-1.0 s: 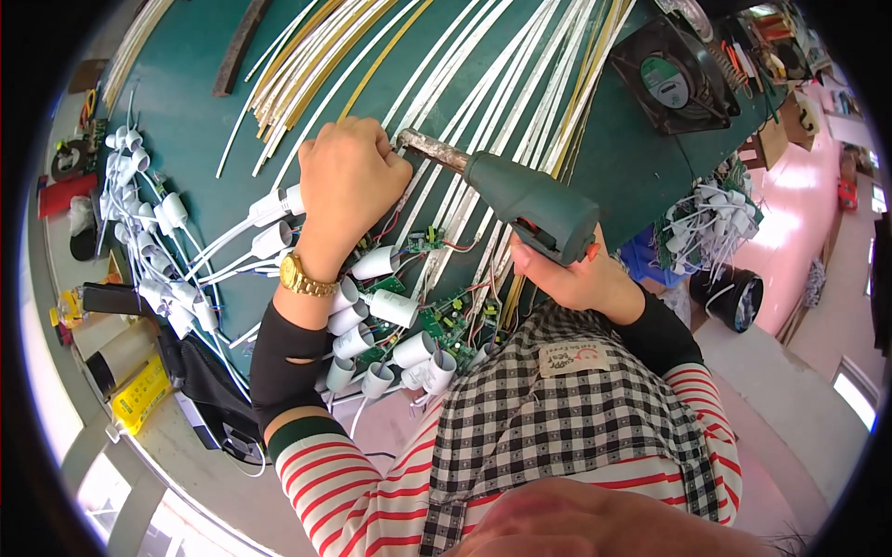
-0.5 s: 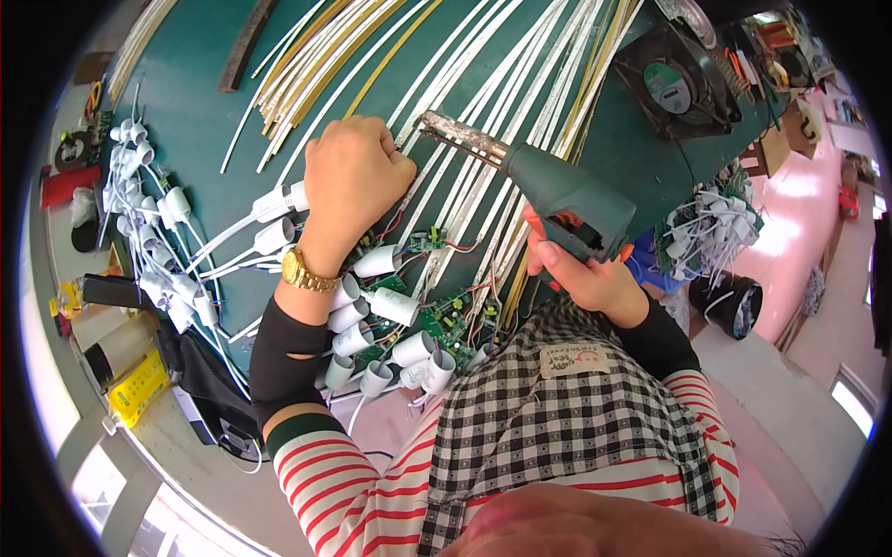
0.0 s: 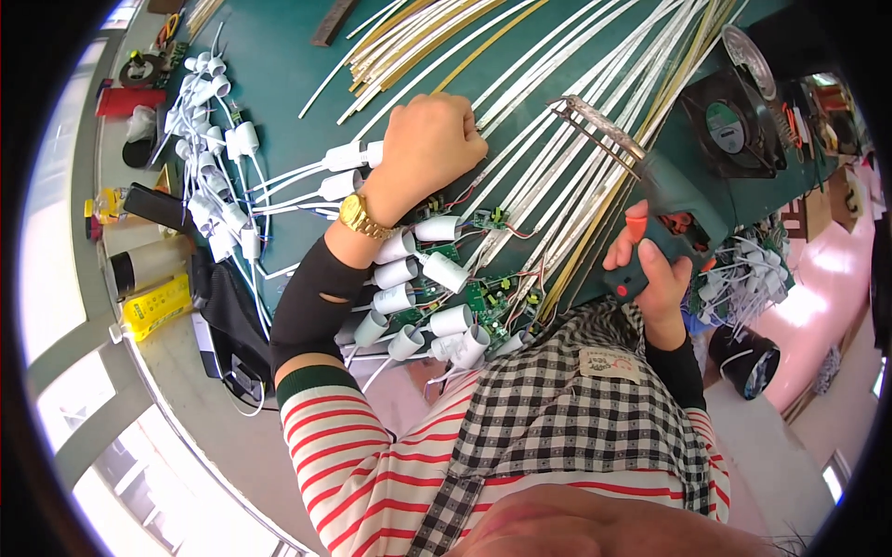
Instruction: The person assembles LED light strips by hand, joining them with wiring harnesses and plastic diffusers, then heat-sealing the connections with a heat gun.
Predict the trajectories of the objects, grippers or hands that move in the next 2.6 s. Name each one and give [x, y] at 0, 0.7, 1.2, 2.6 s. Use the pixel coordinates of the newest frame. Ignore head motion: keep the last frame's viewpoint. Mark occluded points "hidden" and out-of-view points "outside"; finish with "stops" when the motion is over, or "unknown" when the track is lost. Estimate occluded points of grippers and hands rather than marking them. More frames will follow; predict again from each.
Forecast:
dark green heat gun with orange trigger: [672, 203] [648, 198] [632, 195] [800, 297]

